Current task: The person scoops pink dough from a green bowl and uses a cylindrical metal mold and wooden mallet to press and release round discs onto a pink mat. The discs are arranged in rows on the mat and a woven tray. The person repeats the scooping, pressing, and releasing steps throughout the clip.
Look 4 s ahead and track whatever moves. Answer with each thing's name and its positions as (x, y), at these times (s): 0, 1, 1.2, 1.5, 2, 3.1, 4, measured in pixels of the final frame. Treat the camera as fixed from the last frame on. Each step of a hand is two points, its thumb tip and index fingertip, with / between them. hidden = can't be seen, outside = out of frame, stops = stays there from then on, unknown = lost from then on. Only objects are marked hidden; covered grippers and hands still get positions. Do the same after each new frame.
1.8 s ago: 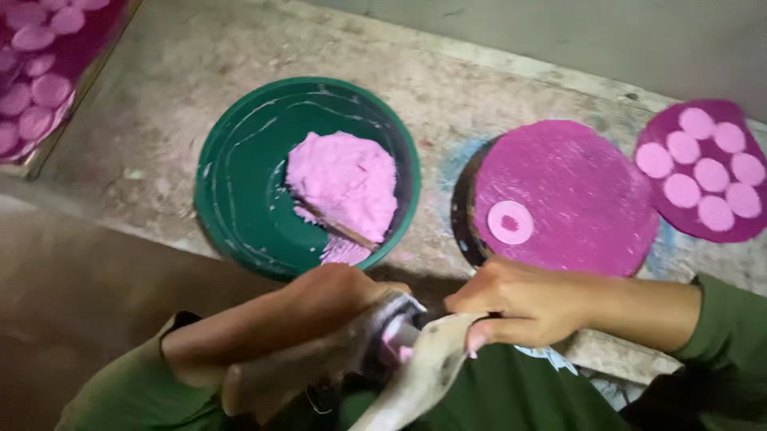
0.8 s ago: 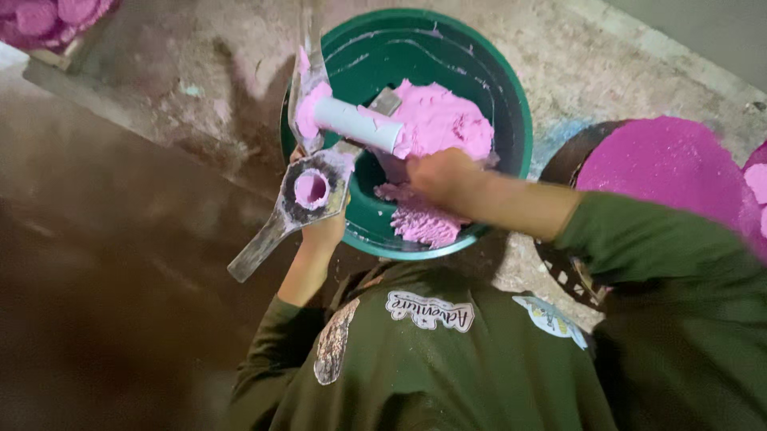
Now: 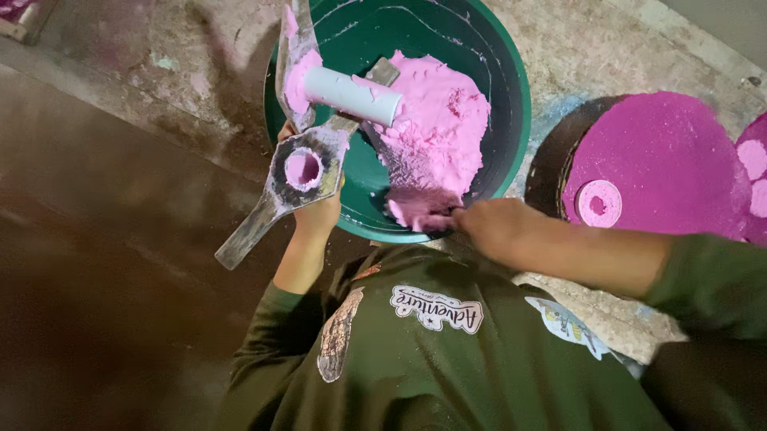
wooden dough press with brass cylinder: (306, 150) (378, 140) (385, 134) (349, 123) (347, 106) (350, 112) (315, 71)
flat wooden stick: (441, 213) (457, 146) (452, 146) (443, 145) (437, 121) (440, 133) (380, 134)
left hand: (337, 166)/(336, 161) (385, 165)/(370, 102) (393, 164)/(400, 113) (366, 139)/(364, 104) (380, 130)/(367, 84) (376, 140)/(362, 82) (342, 90)/(324, 51)
right hand: (467, 224)/(468, 221) (486, 155)/(479, 150) (440, 167)/(440, 147) (522, 167)/(510, 152) (521, 153)/(505, 138) (517, 161)/(494, 137) (419, 163)/(395, 127)

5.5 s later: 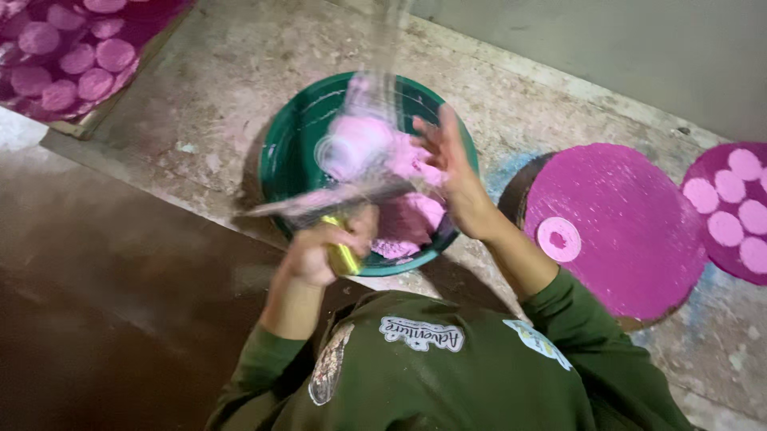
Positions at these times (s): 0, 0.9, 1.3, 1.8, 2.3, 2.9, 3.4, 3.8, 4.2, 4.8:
wooden dough press with brass cylinder: (345, 192) (603, 283) (616, 278) (590, 254) (629, 272) outside outside (676, 318) (603, 263) (586, 252)
small plastic ring mold: (558, 239) (558, 239) (558, 239) (558, 239) (558, 239) (588, 304) (559, 262) (562, 260) (555, 260) (555, 260)
large round pink mat: (614, 231) (614, 231) (614, 231) (614, 231) (603, 244) (598, 246) (614, 239) stops
round woven bamboo tray: (608, 239) (608, 239) (608, 239) (608, 239) (593, 254) (601, 260) (613, 251) stops
left hand: (347, 237)/(352, 232) (586, 318)/(592, 297) (557, 169)/(586, 185) (531, 160)/(542, 179) (539, 177)/(525, 152) (538, 332)/(567, 261) (534, 290)/(543, 222) (554, 285)/(555, 206) (529, 165)/(548, 184) (519, 173)/(523, 191)
right hand: (447, 186)/(445, 121) (692, 351)/(635, 286) (676, 301)/(630, 332) (628, 285)/(622, 326) (715, 341)/(625, 336) outside/(701, 378) outside/(705, 387) (712, 360)/(644, 340) (644, 280)/(620, 328) (620, 276)/(619, 294)

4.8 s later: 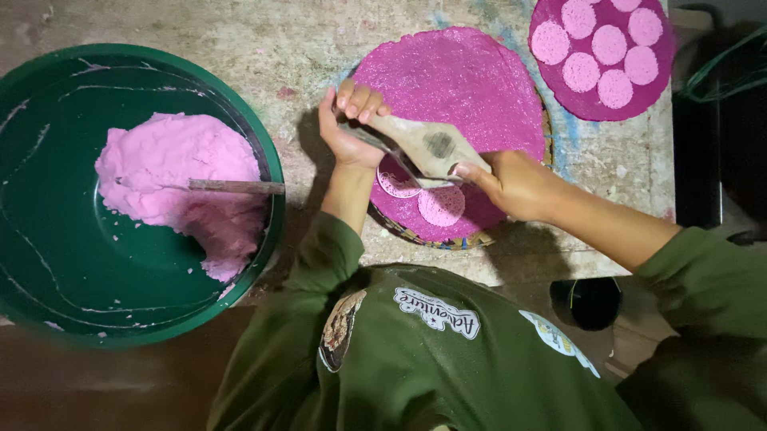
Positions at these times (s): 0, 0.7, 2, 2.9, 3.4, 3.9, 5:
wooden dough press with brass cylinder: (425, 152) (418, 149) (566, 165) (368, 369) (127, 262) (91, 242) (150, 226)
flat wooden stick: (218, 186) (218, 186) (218, 186) (218, 186) (201, 162) (186, 141) (133, 203)
small plastic ring mold: (400, 175) (400, 175) (386, 128) (371, 90) stops
left hand: (329, 88)/(341, 108) (320, 86)/(334, 104) (388, 156)/(374, 85) (344, 383)/(351, 345) (218, 321)/(214, 288) (137, 239)/(113, 225) (176, 229)/(103, 187)
right hand: (458, 168)/(473, 178) (449, 162)/(469, 177) (585, 213)/(532, 205) (430, 381)/(436, 333) (220, 101)/(188, 101) (238, 137)/(219, 125) (178, 196)/(186, 180)

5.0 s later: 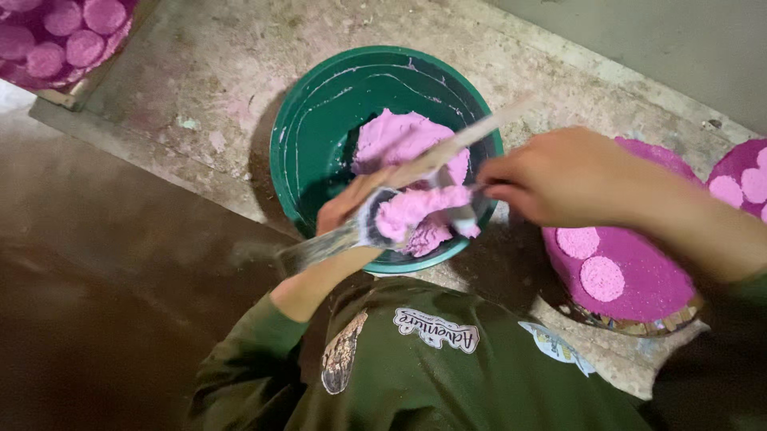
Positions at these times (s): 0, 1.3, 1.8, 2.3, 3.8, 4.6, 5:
wooden dough press with brass cylinder: (389, 210) (321, 119) (313, 119) (314, 141) (573, 280) (731, 330) (718, 316)
flat wooden stick: (455, 195) (383, 189) (424, 139) (431, 137) (397, 152) stops
small plastic ring mold: (576, 191) (576, 191) (576, 191) (576, 191) (576, 191) (576, 191) (547, 225)
large round pink mat: (623, 233) (623, 233) (623, 233) (623, 233) (623, 233) (596, 226) (602, 217)
round woven bamboo tray: (623, 245) (623, 245) (623, 245) (623, 245) (623, 245) (602, 237) (606, 227)
left hand: (400, 220)/(384, 171) (353, 137)/(328, 100) (333, 144)/(326, 114) (323, 176)/(329, 160) (557, 303)/(591, 275) (510, 233)/(500, 183) (516, 260)/(534, 244)
right hand: (482, 203)/(474, 194) (425, 211)/(416, 189) (449, 164)/(435, 141) (467, 150)/(453, 127) (591, 335)/(580, 275) (685, 377)/(673, 327) (677, 366)/(665, 315)

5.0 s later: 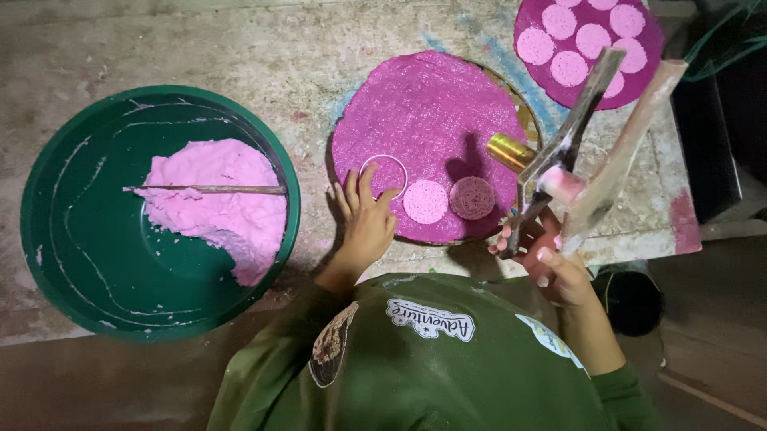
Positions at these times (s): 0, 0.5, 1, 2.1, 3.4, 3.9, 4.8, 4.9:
wooden dough press with brass cylinder: (557, 182) (418, 203) (382, 147) (399, 150) (555, 122) (645, 169) (432, 162) (421, 176)
small plastic ring mold: (383, 177) (383, 176) (383, 176) (383, 176) (384, 158) (386, 173) stops
left hand: (391, 217)/(397, 193) (304, 129)/(380, 89) (287, 107)/(302, 106) (316, 110)/(329, 111) (388, 190)/(371, 124) (363, 186)/(323, 144) (373, 134)/(388, 116) (350, 102)/(367, 106)
right hand: (540, 252)/(524, 202) (476, 203)/(452, 241) (425, 156)/(444, 183) (434, 155)/(453, 186) (590, 167)/(536, 158) (670, 221)/(608, 199) (491, 178)/(478, 214) (465, 170)/(464, 211)

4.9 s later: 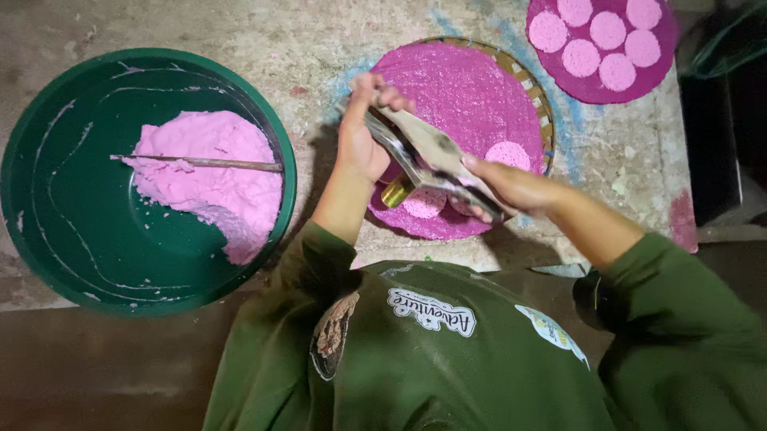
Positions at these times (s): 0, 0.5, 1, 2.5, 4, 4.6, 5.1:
wooden dough press with brass cylinder: (425, 162) (393, 142) (389, 125) (74, 272) (57, 218) (105, 197) (61, 197)
flat wooden stick: (200, 162) (200, 162) (200, 162) hidden (207, 200) (105, 191) (78, 156)
left hand: (358, 79)/(375, 85) (315, 84)/(328, 103) (308, 62)/(322, 85) (59, 327)/(104, 292) (97, 217)/(27, 190) (150, 207)/(92, 170) (108, 198)/(48, 160)
right hand: (471, 158)/(466, 200) (427, 142)/(441, 163) (421, 137)/(433, 145) (169, 144)/(131, 129) (244, 189)/(228, 184) (176, 176)/(159, 167) (188, 147)/(157, 138)

